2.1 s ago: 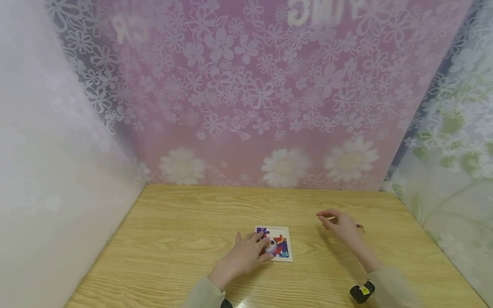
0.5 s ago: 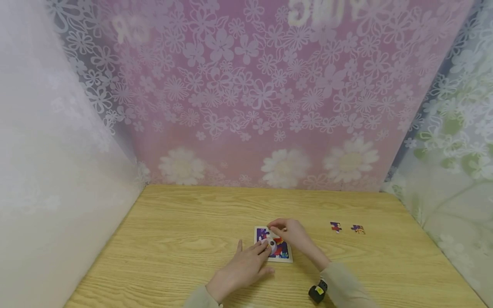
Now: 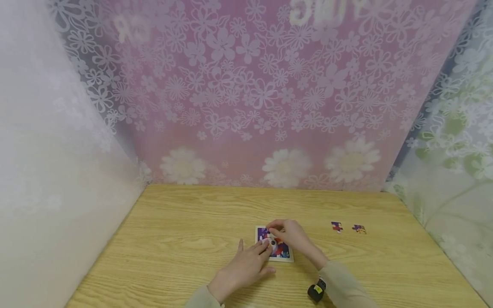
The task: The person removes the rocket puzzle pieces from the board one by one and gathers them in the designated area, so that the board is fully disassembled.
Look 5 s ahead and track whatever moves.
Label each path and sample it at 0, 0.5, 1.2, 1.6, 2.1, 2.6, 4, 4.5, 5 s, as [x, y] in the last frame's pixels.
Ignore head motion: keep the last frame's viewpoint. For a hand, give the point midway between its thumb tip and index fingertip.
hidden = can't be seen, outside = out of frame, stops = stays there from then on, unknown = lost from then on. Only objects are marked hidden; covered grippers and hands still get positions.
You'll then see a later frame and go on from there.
purple corner puzzle piece: [263, 232] [263, 232] [262, 232] [262, 233] [266, 223] [275, 220] [316, 221] stops
small wooden pick: hidden hidden hidden hidden [280, 220] [289, 218] [331, 220] hidden hidden
right hand: [273, 228] [272, 227] [271, 228] [270, 228] [273, 219] [282, 216] [323, 218] stops

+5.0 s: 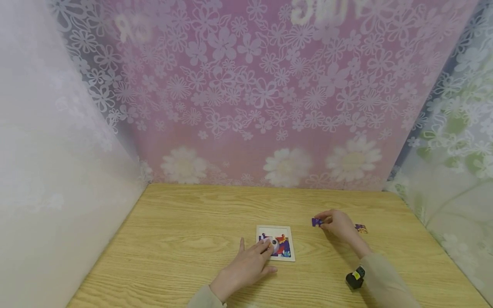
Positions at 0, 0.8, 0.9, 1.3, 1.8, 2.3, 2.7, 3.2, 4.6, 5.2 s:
orange and purple puzzle piece: [284, 241] [284, 241] [284, 241] [284, 241] [284, 241] [284, 241] [284, 241] [284, 240] [288, 233] [308, 228]
small wooden pick: hidden [322, 221] hidden hidden hidden hidden hidden [291, 229] [297, 228] [317, 226]
right hand: [323, 220] [314, 216] [311, 217] [299, 224] [289, 228] [287, 231] [288, 229] [288, 228] [293, 228] [314, 221]

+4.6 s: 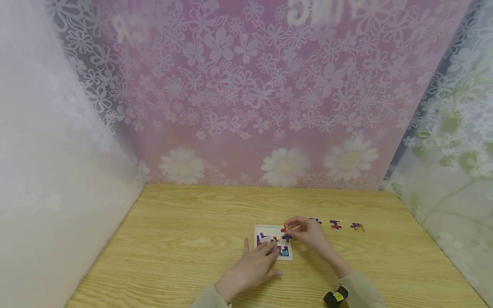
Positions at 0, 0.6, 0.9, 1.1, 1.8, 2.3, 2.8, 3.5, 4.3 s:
orange and purple puzzle piece: [286, 233] [306, 227] [319, 227] [333, 229] [364, 237] [364, 241] stops
small wooden pick: [294, 228] [314, 225] [328, 224] [343, 226] [377, 235] [377, 238] [377, 238] hidden hidden
right hand: [291, 227] [311, 221] [325, 220] [339, 220] [369, 231] [369, 236] [369, 232] [357, 223] [318, 219]

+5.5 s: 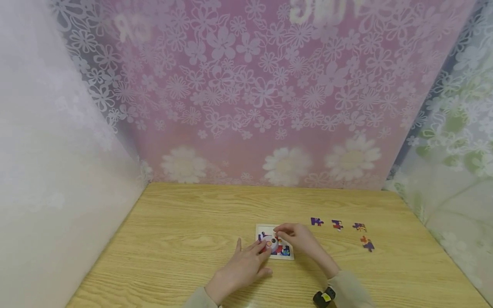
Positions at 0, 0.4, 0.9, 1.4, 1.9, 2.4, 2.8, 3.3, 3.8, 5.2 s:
white rocket-window puzzle piece: [273, 240] [273, 240] [273, 240] [273, 240] [273, 239] [273, 237] [277, 231] [284, 220] [298, 220] [340, 236]
small wooden pick: hidden hidden hidden [281, 231] [281, 231] [281, 231] [287, 225] [295, 217] [311, 217] [354, 235]
right hand: [281, 231] [279, 232] [278, 236] [278, 233] [279, 234] [279, 231] [284, 224] [292, 218] [306, 216] [347, 235]

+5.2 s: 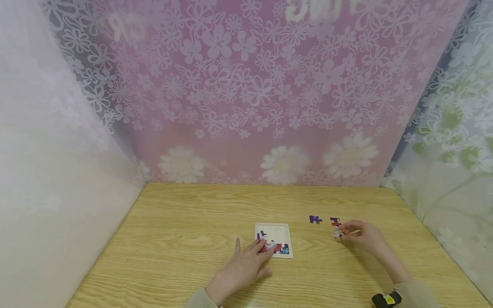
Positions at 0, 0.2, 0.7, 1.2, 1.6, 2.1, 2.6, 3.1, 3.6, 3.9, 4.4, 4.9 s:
right hand: [345, 232] [345, 233] [346, 233] [344, 225] [333, 221] [309, 218] [283, 218] [272, 223] [267, 226] stops

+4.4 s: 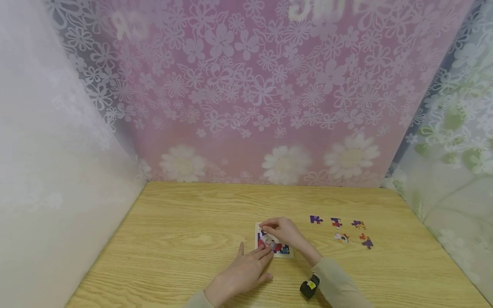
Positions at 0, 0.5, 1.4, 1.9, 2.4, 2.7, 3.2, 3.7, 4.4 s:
purple and white edge puzzle piece: [262, 238] [262, 237] [261, 236] [262, 232] [271, 225] [278, 223] [297, 219] [313, 221] [319, 234]
small wooden pick: hidden hidden [269, 230] [271, 225] [280, 219] [288, 218] [306, 217] [323, 219] [329, 230]
right hand: [266, 226] [266, 225] [265, 231] [267, 227] [276, 219] [284, 217] [301, 214] [318, 215] [323, 230]

